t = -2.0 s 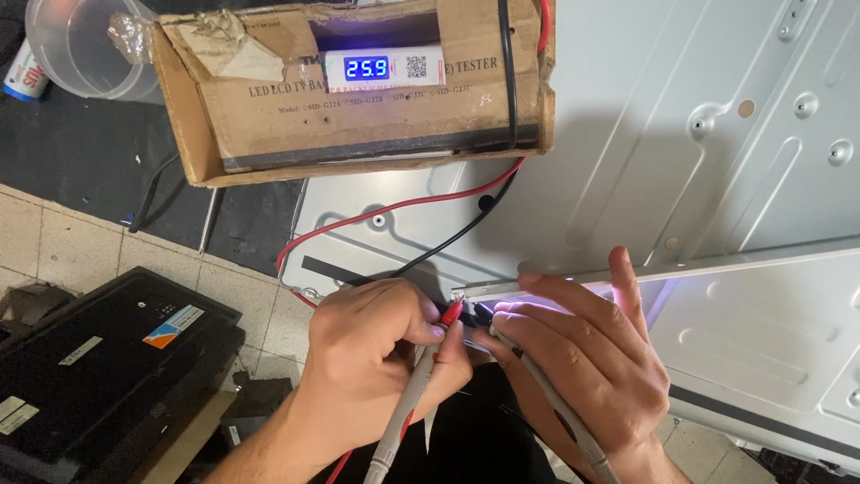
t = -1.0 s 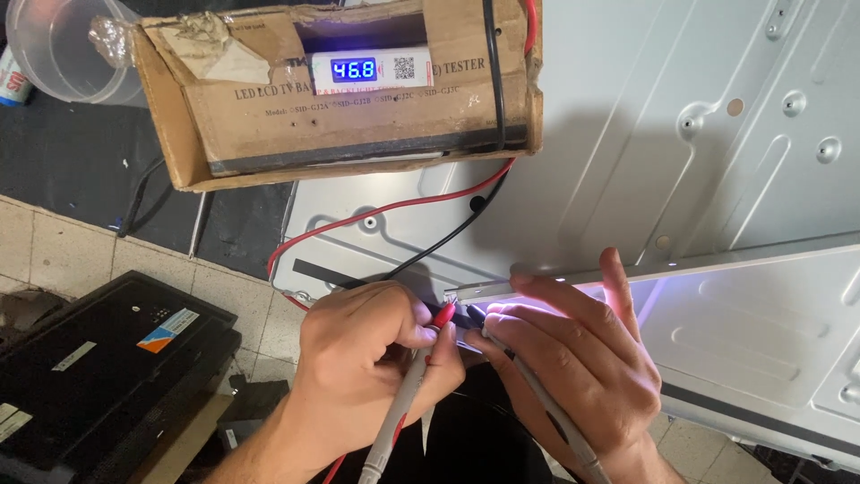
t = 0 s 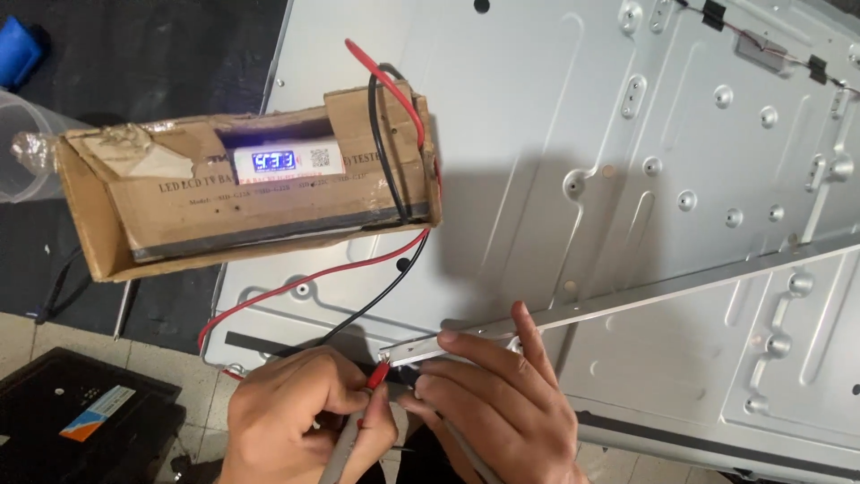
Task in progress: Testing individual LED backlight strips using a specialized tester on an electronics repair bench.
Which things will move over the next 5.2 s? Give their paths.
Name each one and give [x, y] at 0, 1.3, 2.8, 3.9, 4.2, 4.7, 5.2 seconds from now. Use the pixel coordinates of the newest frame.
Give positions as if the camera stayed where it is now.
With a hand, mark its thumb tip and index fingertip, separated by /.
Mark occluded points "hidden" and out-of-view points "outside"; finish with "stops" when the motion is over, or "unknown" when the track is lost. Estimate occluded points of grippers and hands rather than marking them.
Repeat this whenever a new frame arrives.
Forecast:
long white LED backlight strip: [625, 297] [570, 314] [570, 313] [578, 314] [680, 293] [719, 288] [709, 289]
red-tipped gray test probe: [349, 428] [344, 448] [344, 447] [347, 447] [350, 434] [359, 427] [359, 429]
black-tipped gray test probe: [457, 438] [461, 442] [460, 441] [461, 444] [464, 456] [475, 453] [472, 451]
left hand: [383, 383]/[338, 421] [382, 382]/[341, 418] [380, 383]/[340, 416] [380, 381]/[340, 417] [393, 375]/[367, 428] [386, 370]/[365, 435] [386, 370]/[358, 432]
right hand: [410, 396]/[423, 397] [409, 394]/[416, 389] [409, 393]/[416, 387] [416, 392]/[417, 388] [421, 396]/[425, 390] [434, 393]/[436, 386] [431, 394]/[437, 387]

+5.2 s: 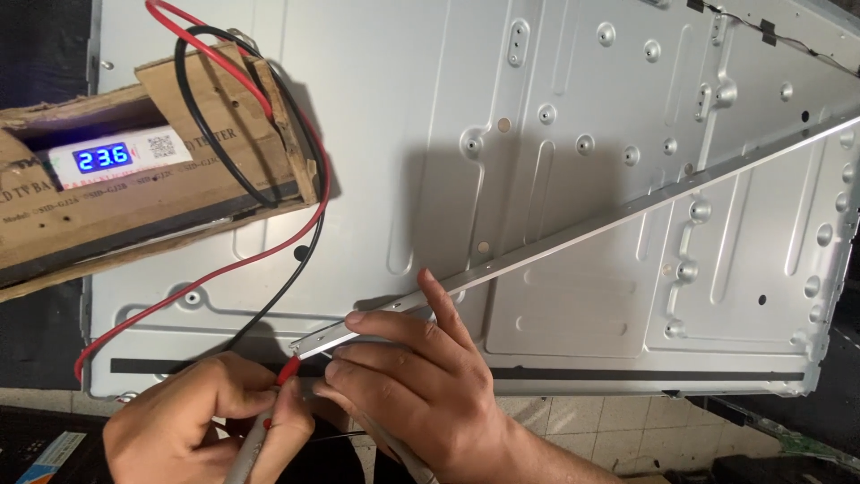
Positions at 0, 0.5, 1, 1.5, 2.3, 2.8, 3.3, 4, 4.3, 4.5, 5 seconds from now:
long white LED backlight strip: [591, 230] [569, 235] [563, 243] [742, 220] outside outside [705, 200] [826, 220] outside outside outside
red-tipped gray test probe: [255, 437] [256, 438] [249, 460] outside outside hidden outside outside stops
black-tipped gray test probe: [380, 434] [388, 434] [393, 426] [400, 440] outside hidden outside outside outside outside hidden
left hand: [284, 369]/[254, 441] [287, 370]/[260, 430] [284, 384]/[246, 424] [306, 406]/[273, 446] outside unknown
right hand: [331, 386]/[338, 376] [329, 385]/[335, 379] [317, 381]/[330, 384] [344, 410]/[346, 406] outside [348, 408]/[334, 341] [486, 292]/[481, 254] [499, 292]/[500, 280] [490, 337]/[490, 303] [506, 350]/[514, 316] [523, 394]/[531, 358]

